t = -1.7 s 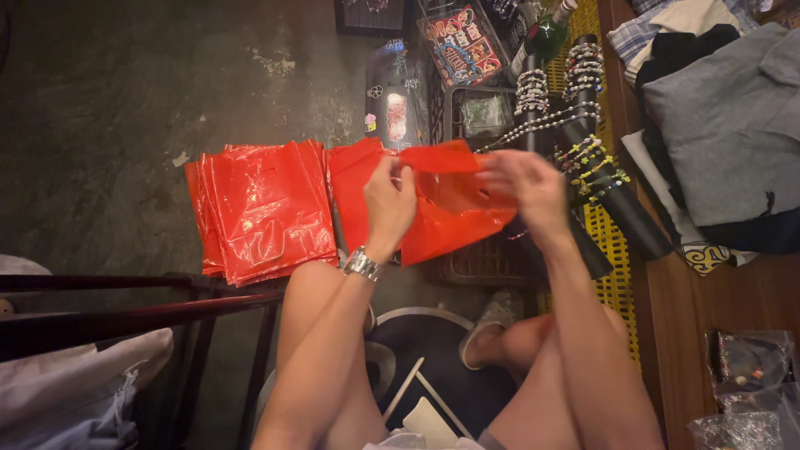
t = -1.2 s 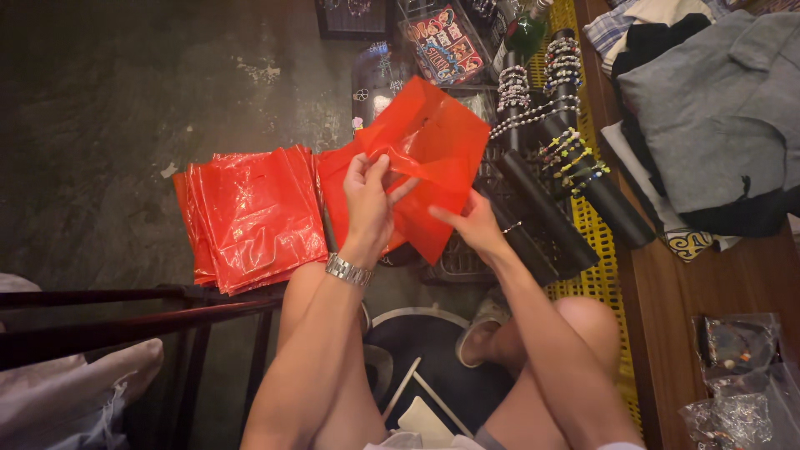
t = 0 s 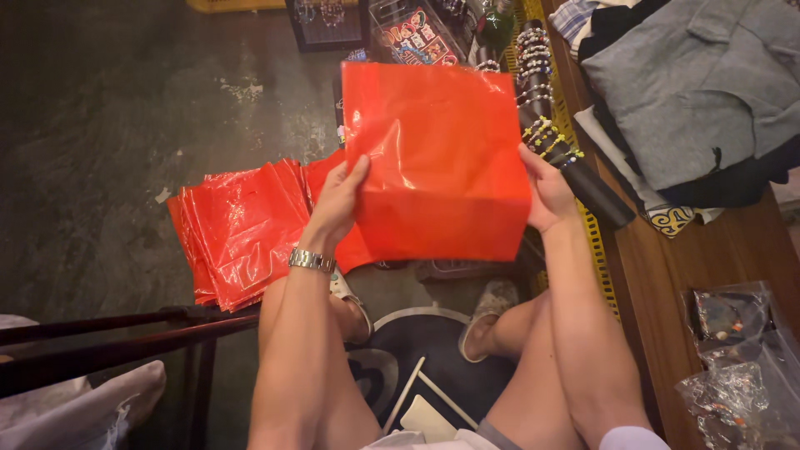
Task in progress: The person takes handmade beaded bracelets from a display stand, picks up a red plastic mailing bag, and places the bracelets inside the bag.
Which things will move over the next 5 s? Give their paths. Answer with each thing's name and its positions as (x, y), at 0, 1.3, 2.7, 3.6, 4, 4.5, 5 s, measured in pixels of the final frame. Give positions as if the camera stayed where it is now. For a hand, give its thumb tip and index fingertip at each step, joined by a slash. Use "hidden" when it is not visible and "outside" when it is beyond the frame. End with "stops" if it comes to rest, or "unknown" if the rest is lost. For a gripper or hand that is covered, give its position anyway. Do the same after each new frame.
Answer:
red plastic mailing bag: (436, 160) (301, 149) (243, 223) (261, 232) stops
dark bracelet with pink and white beads: (495, 224) (495, 224) (495, 224) (495, 224) (498, 225) (498, 224) (479, 201)
left hand: (367, 161)/(375, 164) (248, 157)/(238, 125) (233, 195)/(217, 188) (480, 202)/(480, 195) (495, 240)/(486, 233) (490, 232)/(484, 230) (468, 204)/(465, 205)
right hand: (516, 146)/(498, 138) (334, 153)/(346, 103) (317, 211)/(310, 194) (541, 197)/(538, 191) (523, 235)/(522, 230) (517, 247)/(523, 233) (518, 246)/(524, 234)

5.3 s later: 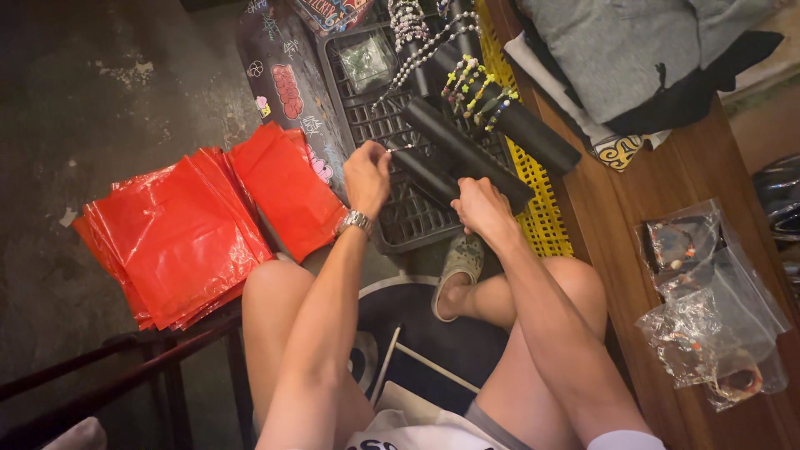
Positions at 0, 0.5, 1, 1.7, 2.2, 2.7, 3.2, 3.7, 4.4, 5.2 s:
dark bracelet with pink and white beads: (400, 148) (343, 132) (384, 161) (378, 153) (383, 150) (383, 162) (385, 160) stops
left hand: (387, 156)/(385, 155) (345, 137)/(342, 135) (360, 150)/(361, 150) (341, 144)/(348, 151) (346, 137)/(355, 136) (354, 137)/(362, 143) (381, 155)/(378, 140) (359, 139)/(361, 131) (365, 146)/(364, 134) (372, 147)/(361, 130)
right hand: (459, 204)/(465, 194) (457, 203)/(465, 192) (411, 151)/(400, 141) (412, 136)/(395, 141) (409, 129)/(385, 130) (400, 161)/(395, 126) (402, 150)/(403, 126) (409, 138)/(411, 120) (396, 145)/(401, 126) (395, 145)/(401, 122)

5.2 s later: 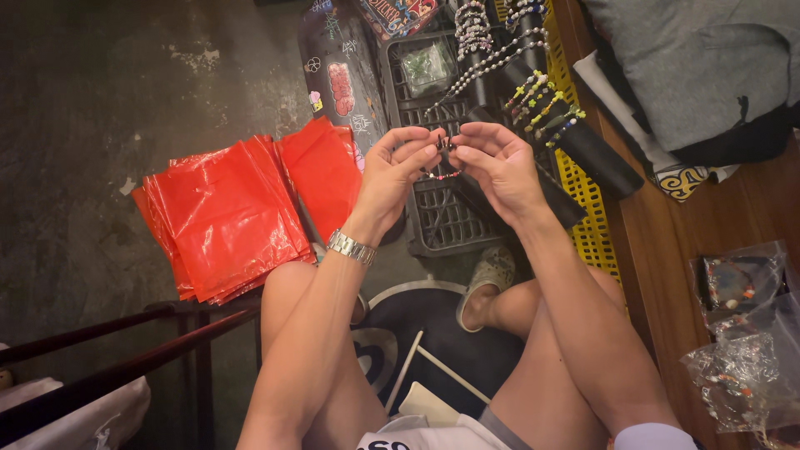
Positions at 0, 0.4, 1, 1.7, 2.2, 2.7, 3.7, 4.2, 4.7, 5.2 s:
dark bracelet with pink and white beads: (444, 157) (445, 159) (447, 166) (452, 151) (449, 155) (460, 163) (451, 162) (440, 148) (453, 171) (441, 152)
left hand: (437, 149)/(426, 132) (441, 151)/(431, 133) (454, 154)/(449, 144) (431, 139)/(429, 132) (432, 140)/(436, 135) (452, 152)/(448, 138) (448, 148)/(446, 144) (413, 125)/(424, 134) (466, 165)/(460, 141) (420, 129)/(423, 132)
right hand: (458, 150)/(465, 127) (462, 147)/(469, 124) (456, 156)/(470, 116) (472, 142)/(464, 132) (469, 139)/(461, 138) (469, 138)/(458, 137) (456, 157)/(456, 138) (470, 148)/(463, 137) (460, 155)/(458, 142) (458, 158)/(454, 140)

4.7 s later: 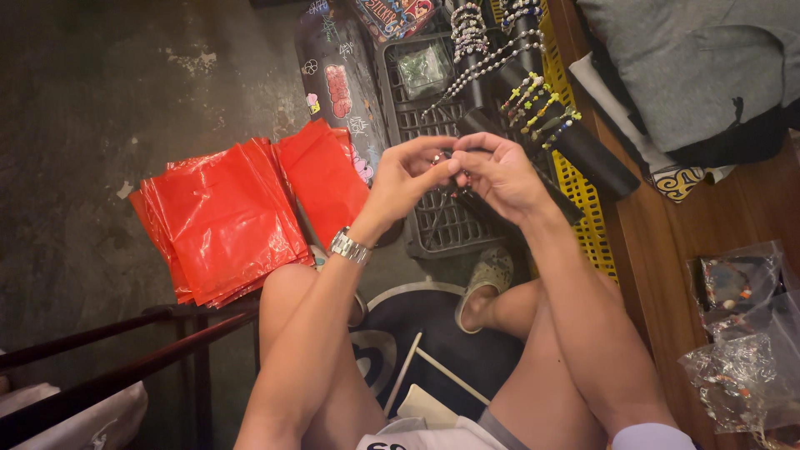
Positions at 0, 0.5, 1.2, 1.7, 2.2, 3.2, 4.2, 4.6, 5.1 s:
dark bracelet with pink and white beads: (450, 172) (437, 153) (445, 159) (447, 158) (451, 167) (444, 163) (459, 138) (454, 139) (422, 151)
left hand: (463, 166)/(456, 142) (417, 130)/(419, 133) (429, 138)/(436, 142) (425, 138)/(434, 141) (452, 161)/(451, 146) (439, 146)/(440, 152) (387, 117)/(408, 123) (368, 120)/(428, 131) (338, 119)/(427, 116)
right hand: (457, 155)/(455, 143) (454, 159)/(450, 141) (468, 140)/(460, 136) (478, 132)/(463, 129) (461, 152)/(458, 131) (462, 144)/(456, 138) (484, 125)/(463, 118) (475, 129)/(461, 114) (480, 131)/(465, 121)

